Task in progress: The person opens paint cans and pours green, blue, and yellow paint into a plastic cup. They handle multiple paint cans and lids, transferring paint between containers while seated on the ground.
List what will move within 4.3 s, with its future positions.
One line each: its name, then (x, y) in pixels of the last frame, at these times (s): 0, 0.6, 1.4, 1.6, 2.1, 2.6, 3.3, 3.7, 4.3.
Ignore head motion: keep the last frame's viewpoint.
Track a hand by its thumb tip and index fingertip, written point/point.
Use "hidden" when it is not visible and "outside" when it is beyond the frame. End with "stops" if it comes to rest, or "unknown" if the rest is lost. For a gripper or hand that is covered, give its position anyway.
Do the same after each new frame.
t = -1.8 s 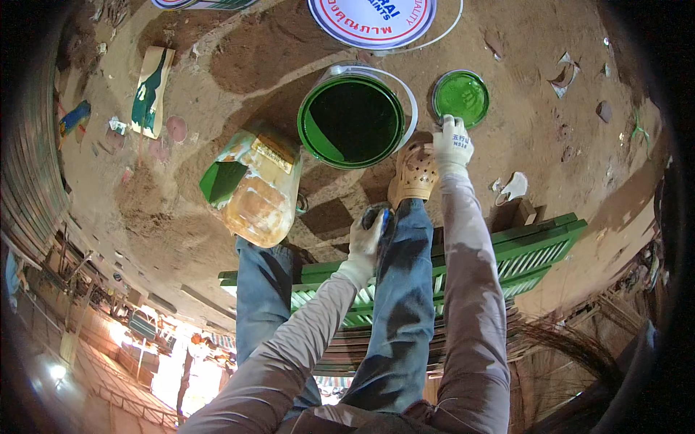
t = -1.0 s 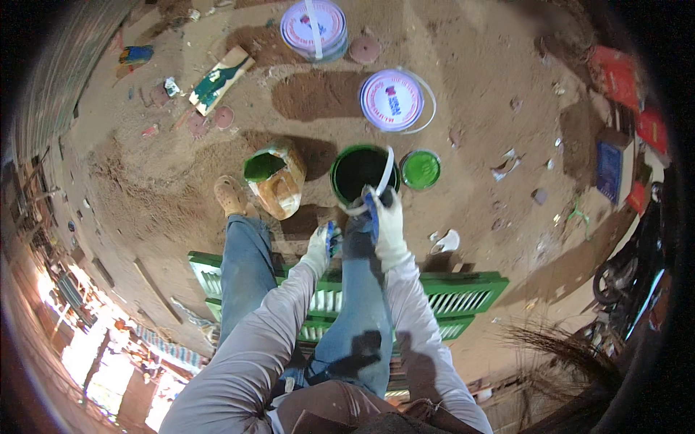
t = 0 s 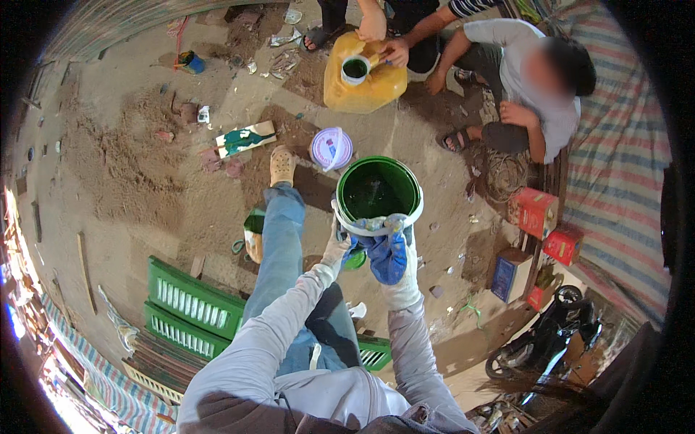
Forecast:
green paint can: (379, 197) (373, 135) (377, 111) (393, 145) (382, 109) (377, 93) (378, 87) (373, 80) (368, 73)
left hand: (352, 234)/(337, 211) (349, 192)/(330, 174) (370, 184)/(340, 179) (373, 178)/(351, 186) (373, 181)/(360, 191) (373, 163)/(357, 173) (383, 166)/(375, 176) (381, 154)/(378, 169) (382, 144)/(384, 159)
right hand: (398, 231)/(391, 215) (392, 115)/(389, 112) (395, 76)/(388, 74) unknown

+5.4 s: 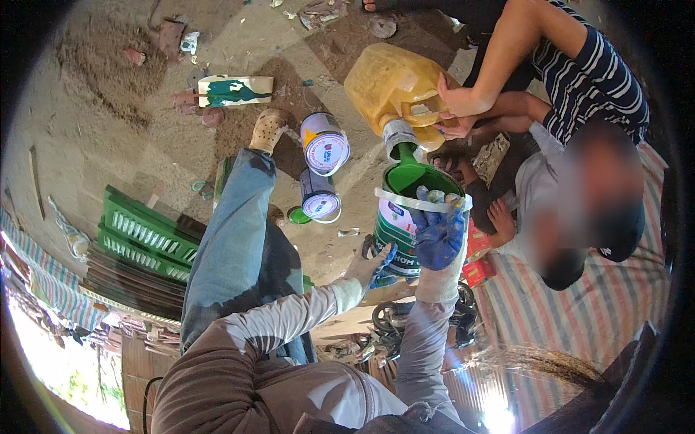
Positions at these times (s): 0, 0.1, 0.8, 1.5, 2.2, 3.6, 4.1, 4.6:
left hand: (388, 244)/(377, 239) (390, 246)/(379, 240) (394, 242)/(388, 239) (407, 243)/(396, 241) (412, 245)/(400, 245) (420, 242)/(412, 250) (417, 241)/(409, 249) (398, 245)/(389, 232)
right hand: (461, 214)/(451, 196) (462, 212)/(451, 195) (466, 188)/(453, 171) (474, 179)/(461, 160) (477, 162)/(457, 146) (473, 150)/(453, 131) (469, 147)/(451, 131) (470, 198)/(458, 182)

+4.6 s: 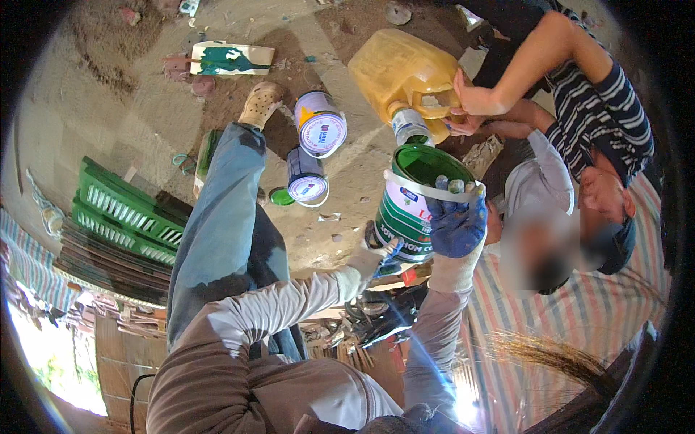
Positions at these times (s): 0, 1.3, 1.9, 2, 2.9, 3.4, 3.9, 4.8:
green paint can: (424, 202) (424, 211) (429, 199) (431, 197) (432, 191) (425, 199) (417, 205) (363, 233)
left hand: (396, 240)/(384, 225) (384, 247)/(373, 226) (429, 254)/(422, 253) (433, 256)/(423, 255) (436, 260)/(426, 252) (416, 262)/(399, 244) (365, 225)/(356, 192) (254, 223)/(260, 207)
right hand: (480, 199)/(470, 183) (463, 226)/(452, 217) (482, 184)/(466, 161) (485, 185)/(469, 160) (486, 197)/(470, 170) (464, 223)/(456, 210) (431, 254)/(425, 254) (362, 245)/(358, 239)

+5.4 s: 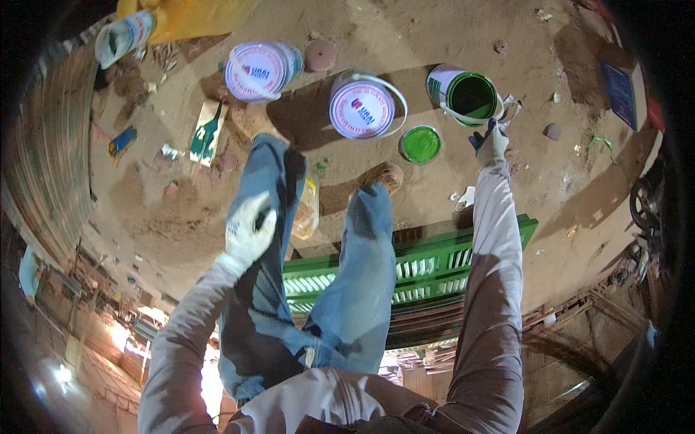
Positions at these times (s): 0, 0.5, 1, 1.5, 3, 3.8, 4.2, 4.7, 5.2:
blue paint can: (362, 105) (362, 105) (362, 105) (362, 105) (362, 105) (381, 90) (381, 94) (388, 93) (396, 91)
white paint lid with blue underside: (362, 111) (362, 111) (362, 111) (362, 111) (362, 111) (383, 98) (383, 98) (384, 98) (387, 110)
cut plastic jug stained green: (305, 208) (305, 208) (279, 196) (241, 201) (234, 205) stops
left hand: (269, 212)/(263, 194) (295, 230)/(282, 237) (278, 216)/(266, 217) (241, 230)/(226, 228) (363, 132)/(373, 127) (352, 87)/(348, 84) (351, 81)/(348, 66) (382, 65)/(390, 49) (375, 62)/(381, 52)
right hand: (489, 119)/(487, 121) (478, 262)/(480, 262) (457, 234)/(461, 227) (382, 129)/(368, 109) (380, 75)/(383, 65) (390, 74)/(391, 51) (394, 80)/(388, 54) (398, 78)/(389, 56) (409, 97)/(417, 78)

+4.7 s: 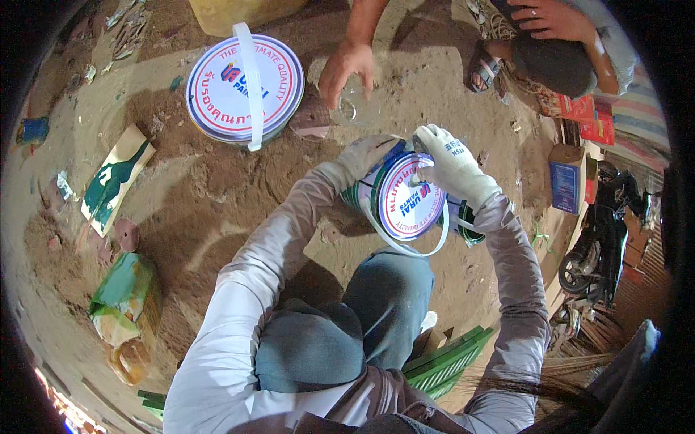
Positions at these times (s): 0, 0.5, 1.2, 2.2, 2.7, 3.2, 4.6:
blue paint can: (391, 195) (399, 195) (401, 191) (401, 191) (401, 191) (396, 187) (392, 172)
white paint lid with blue underside: (412, 196) (435, 215) (462, 279) (425, 266) stops
left hand: (379, 160)/(398, 141) (382, 151)/(388, 141) (318, 209)/(310, 187) (326, 247)/(325, 239) (322, 213)/(310, 192) (336, 212)/(334, 200) (312, 266)/(299, 259)
right hand: (419, 175)/(418, 143) (460, 198)/(472, 175) (453, 311)/(465, 314) (391, 268)/(398, 263) (427, 252)/(450, 238) (403, 248)/(409, 245) (383, 229)/(375, 222)

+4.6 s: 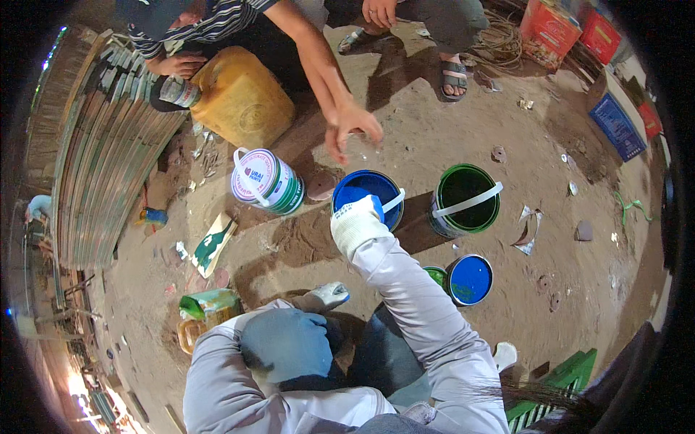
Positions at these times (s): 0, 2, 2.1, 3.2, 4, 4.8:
blue paint can: (367, 199) (412, 233) (412, 233) (408, 206) (419, 197) (411, 178)
left hand: (350, 297)/(344, 295) (362, 248)/(355, 243) (361, 247)/(355, 242) (400, 238)/(393, 221) (424, 245)/(410, 229) (423, 225)/(414, 214)
right hand: (347, 235)/(348, 234) (441, 232)/(445, 196) (415, 249)/(415, 216) (401, 219)/(412, 206) (409, 196)/(414, 184) (406, 170)/(406, 159)

